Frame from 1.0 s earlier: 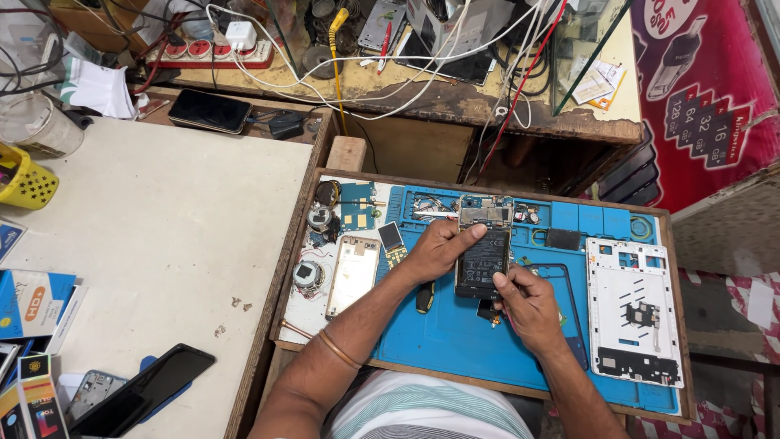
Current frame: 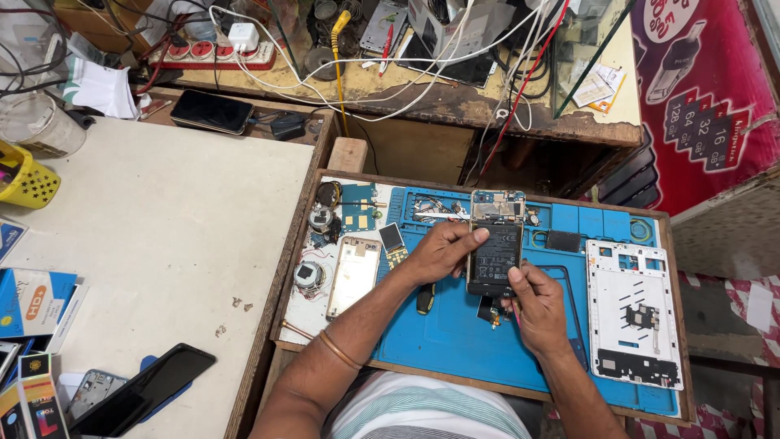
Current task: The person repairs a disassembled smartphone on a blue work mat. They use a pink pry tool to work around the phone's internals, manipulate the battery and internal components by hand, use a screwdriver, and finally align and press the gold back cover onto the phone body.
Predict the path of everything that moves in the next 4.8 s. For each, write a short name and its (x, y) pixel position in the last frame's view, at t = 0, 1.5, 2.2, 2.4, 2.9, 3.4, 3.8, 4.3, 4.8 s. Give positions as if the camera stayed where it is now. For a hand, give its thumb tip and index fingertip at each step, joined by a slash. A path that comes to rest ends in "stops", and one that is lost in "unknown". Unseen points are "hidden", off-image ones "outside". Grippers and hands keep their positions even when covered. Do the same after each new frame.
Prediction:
opened smartphone with exposed battery: (495, 243) (499, 255) (473, 224) (459, 208) (456, 203) (450, 230) (443, 238) (444, 308) (436, 297)
pink brush tool: (516, 310) (514, 315) (533, 230) (524, 232) (518, 229) (497, 239) (495, 250) (478, 282) (465, 273)
left hand: (482, 233)/(479, 261) (493, 258)/(475, 282) (479, 236)/(486, 232) (467, 216)/(474, 212) (464, 208)/(461, 189) (452, 243)/(464, 203) (443, 254)/(451, 198) (449, 316)/(452, 261) (439, 310)/(436, 254)
right hand: (514, 272)/(501, 287) (514, 275)/(501, 280) (524, 269)/(517, 258) (521, 266)/(531, 241) (525, 260)/(524, 238) (517, 262)/(513, 246) (512, 266)/(511, 255) (497, 297)/(496, 282) (485, 289)/(485, 276)

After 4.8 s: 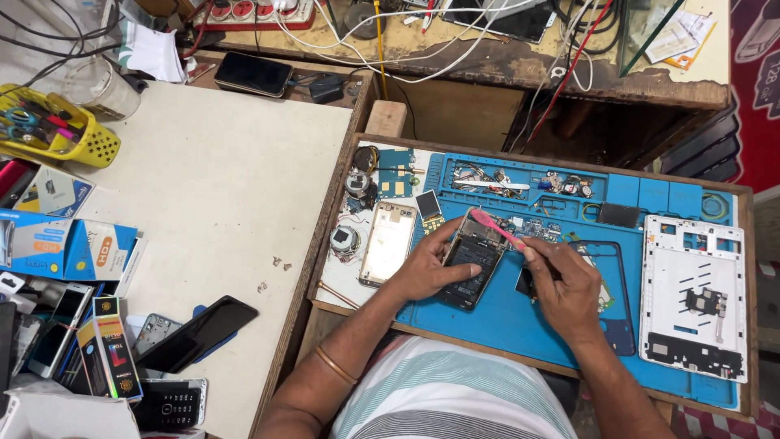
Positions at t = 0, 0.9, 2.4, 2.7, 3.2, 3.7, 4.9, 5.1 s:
opened smartphone with exposed battery: (473, 260) (468, 261) (510, 250) (509, 251) (513, 251) stops
pink brush tool: (506, 235) (516, 235) (537, 307) (536, 310) (539, 310) stops
gold phone back cover: (388, 244) (388, 244) (388, 244) (388, 244) (388, 244) (388, 244) (432, 269) (421, 268)
left hand: (475, 272)/(474, 216) (468, 272)/(464, 218) (386, 232)/(383, 206) (383, 226)/(387, 205) (392, 237)/(389, 214) (400, 240)/(386, 224) (438, 312)/(418, 231) (418, 285)/(401, 229)
right hand: (527, 253)/(527, 239) (534, 251)/(536, 240) (533, 265)/(522, 263) (532, 269)/(521, 265) (535, 269)/(524, 266) stops

